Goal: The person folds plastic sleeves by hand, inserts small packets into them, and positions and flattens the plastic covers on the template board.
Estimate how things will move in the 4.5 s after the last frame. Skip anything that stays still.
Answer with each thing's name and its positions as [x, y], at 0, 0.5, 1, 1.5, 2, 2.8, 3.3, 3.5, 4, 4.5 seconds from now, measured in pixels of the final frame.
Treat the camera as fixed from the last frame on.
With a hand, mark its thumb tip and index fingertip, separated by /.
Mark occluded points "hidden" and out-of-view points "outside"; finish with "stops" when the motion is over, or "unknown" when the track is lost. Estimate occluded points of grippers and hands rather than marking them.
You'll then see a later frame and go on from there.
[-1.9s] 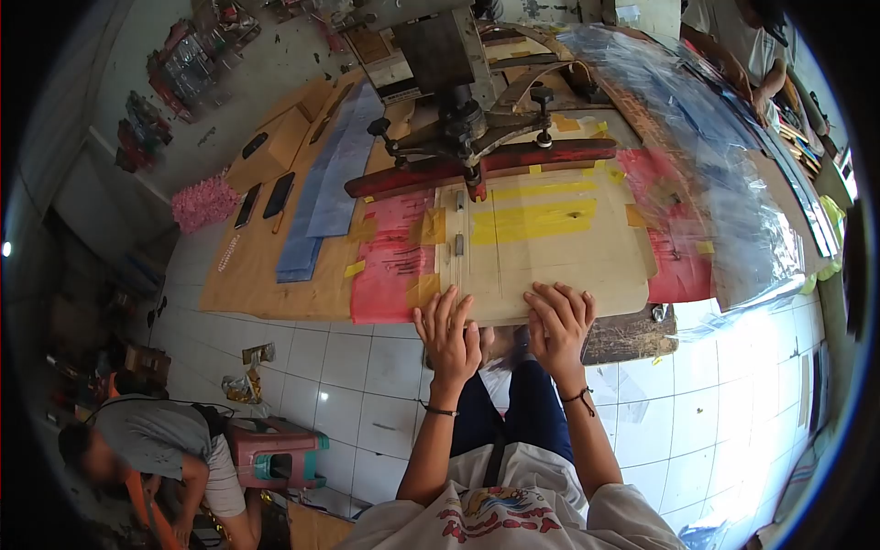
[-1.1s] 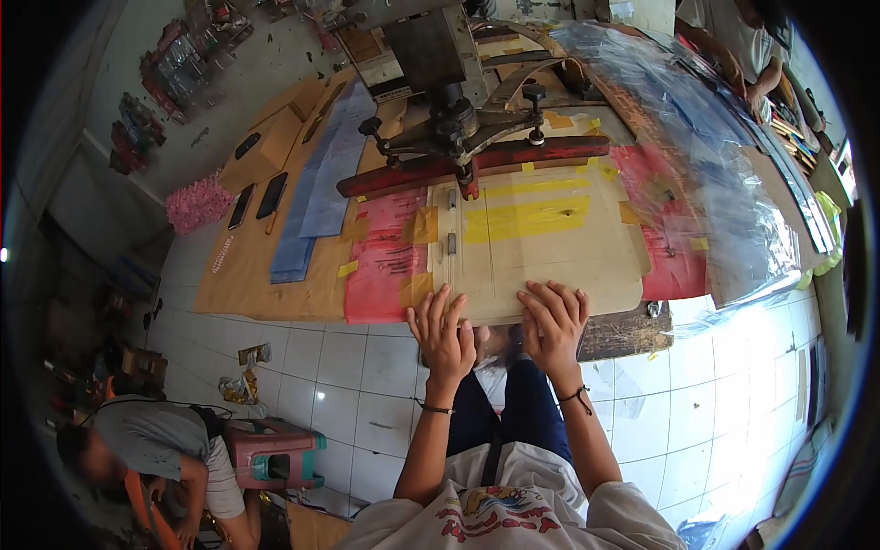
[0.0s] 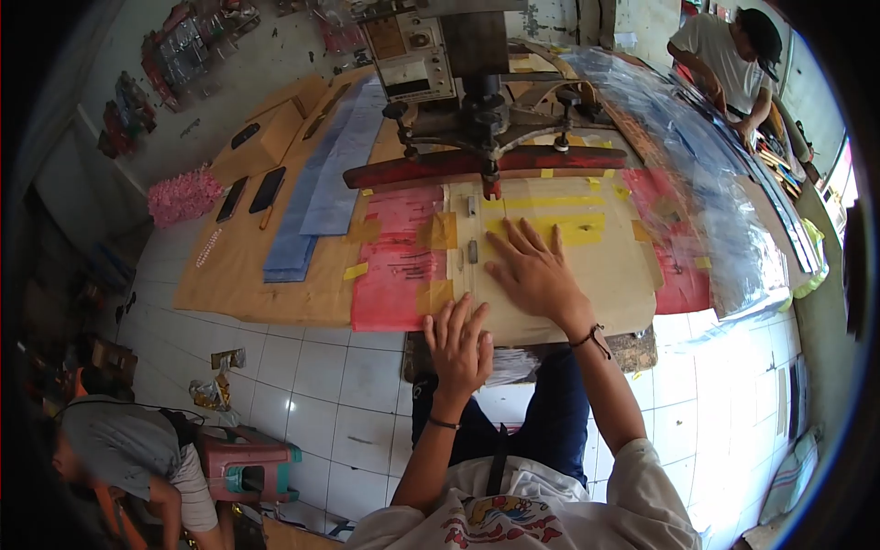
clear plastic sleeve: [542, 267] [535, 274] [542, 278] [539, 296] [575, 300] [676, 307] [671, 274] [565, 300] [644, 376] [727, 315]
left hand: [488, 334]/[483, 303] [489, 335]/[488, 304] [493, 337]/[490, 311] [515, 287]/[515, 267] [566, 259]/[573, 258] [698, 279]/[695, 282] [733, 175]/[736, 175] unknown
right hand: [494, 265]/[496, 234] [515, 326]/[512, 302] [519, 251]/[525, 234] [543, 245]/[536, 257] [631, 281]/[614, 238] [717, 287]/[703, 284] [632, 370]/[631, 347] [523, 402]/[517, 395] [628, 376]/[620, 378] [707, 483]/[701, 487]

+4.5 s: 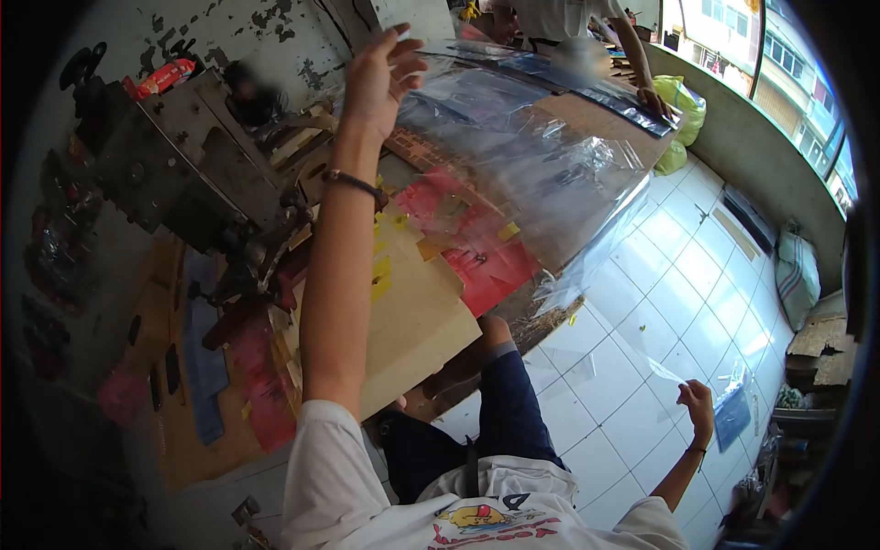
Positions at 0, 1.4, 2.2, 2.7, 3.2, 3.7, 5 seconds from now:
clear plastic sleeve: [564, 261] [568, 181] [585, 190] [574, 196] hidden hidden hidden
left hand: [393, 33]/[408, 29] [500, 121]/[468, 93] [516, 157]/[483, 127] [513, 147]/[494, 125] [608, 308]/[611, 267] outside outside/[389, 549]
right hand: [681, 385]/[678, 390] [677, 304]/[683, 297] [663, 339]/[677, 327] [631, 324]/[642, 315] [519, 403]/[541, 380] [457, 396]/[486, 352] [399, 411]/[406, 390]

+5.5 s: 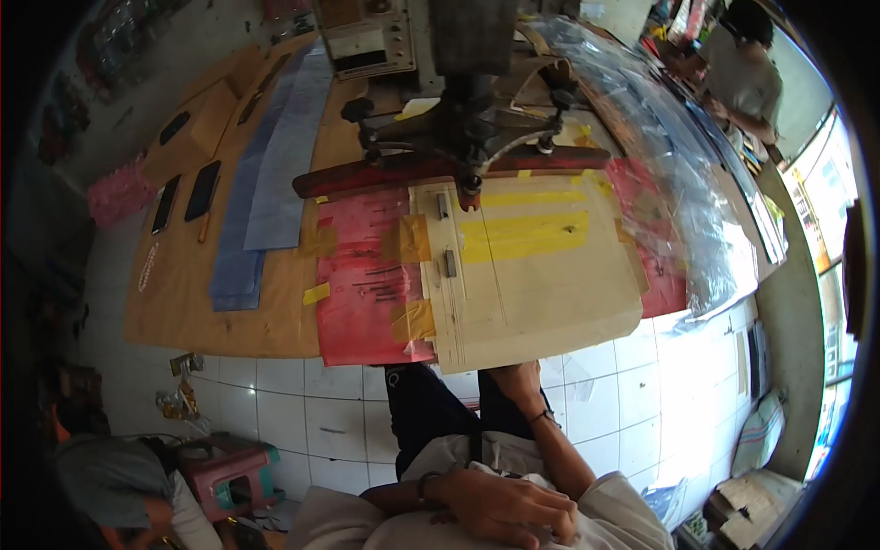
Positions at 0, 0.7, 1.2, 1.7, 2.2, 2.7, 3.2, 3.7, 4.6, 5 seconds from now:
stack of long bluish plastic sleeves: [286, 154] [286, 154] [286, 154] [286, 154] [286, 154] [286, 154] [286, 154] [286, 154] [288, 140] [274, 138]
left hand: [536, 545]/[547, 539] [521, 533]/[530, 532] [516, 535]/[526, 533] outside [532, 536]/[542, 533] [533, 547]/[540, 543] outside [455, 528]/[464, 525] [290, 179]/[272, 152] [289, 187]/[251, 162]
right hand: [482, 363]/[499, 342] [490, 361]/[507, 342] [492, 358]/[509, 340] [488, 360]/[505, 342] [491, 358]/[506, 337] [489, 361]/[506, 341] [486, 363]/[503, 341] [474, 364]/[492, 340] [463, 365]/[476, 342] [474, 364]/[494, 340]

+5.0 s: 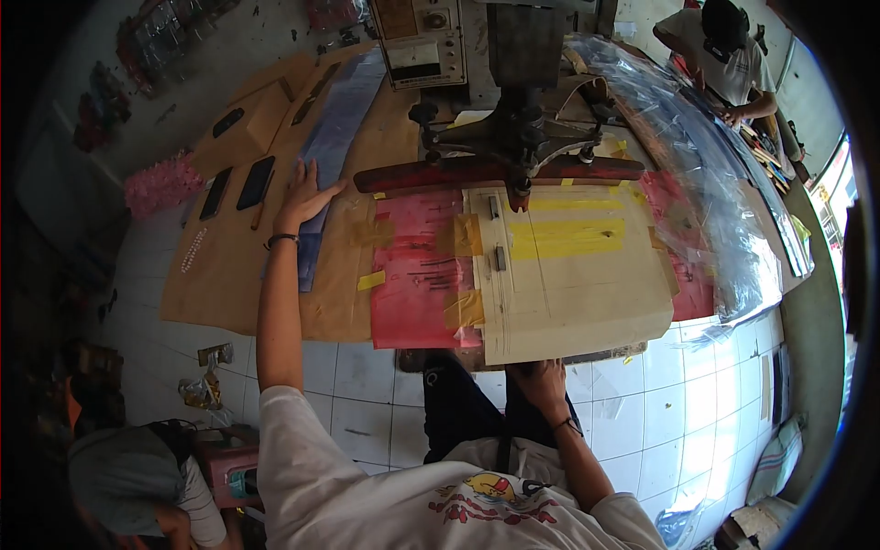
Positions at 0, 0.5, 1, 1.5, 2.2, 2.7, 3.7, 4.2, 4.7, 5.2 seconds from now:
stack of long bluish plastic sleeves: [331, 137] [324, 148] [314, 170] [315, 179] stops
left hand: [345, 184]/[308, 158] [328, 214]/[286, 197] [321, 285]/[301, 254] [289, 266]/[296, 263] [290, 290]/[288, 283] [272, 264]/[282, 270] [302, 292]/[295, 284] [281, 233]/[281, 243] [278, 234]/[279, 249] [274, 235]/[274, 251]
right hand: [512, 364]/[533, 342] [520, 367]/[545, 340] [511, 371]/[536, 341] [508, 372]/[531, 340] [499, 368]/[512, 345] [479, 360]/[489, 337] [493, 362]/[501, 341] [514, 366]/[533, 339] unknown

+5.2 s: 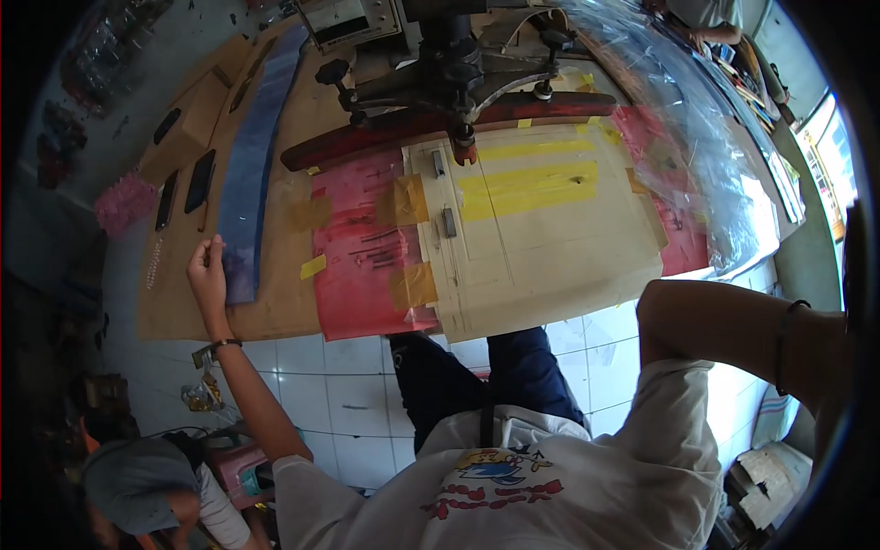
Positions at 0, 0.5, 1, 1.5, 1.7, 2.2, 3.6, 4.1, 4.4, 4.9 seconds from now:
left hand: [215, 235]/[220, 251] [214, 239]/[219, 253] [213, 237]/[219, 252] [214, 239]/[219, 252] [216, 238]/[221, 251] [216, 238]/[222, 251] [217, 272]/[225, 273] [213, 277]/[228, 274] [223, 283]/[233, 275] [216, 273]/[223, 268]

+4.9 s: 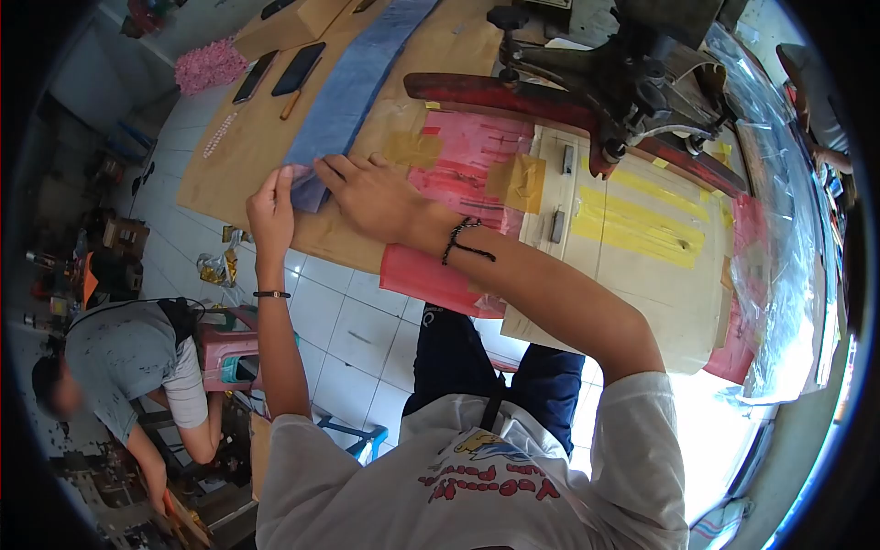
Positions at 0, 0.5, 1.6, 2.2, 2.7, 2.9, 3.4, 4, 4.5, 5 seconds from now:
left hand: [286, 171]/[294, 167] [293, 166]/[300, 162] [306, 166]/[307, 160] [307, 157]/[307, 154] [308, 164]/[310, 160] stops
right hand: [345, 200]/[321, 164] [341, 197]/[318, 153] [338, 195]/[316, 150] [344, 192]/[319, 151] [338, 187]/[311, 152] [335, 189]/[311, 154] stops

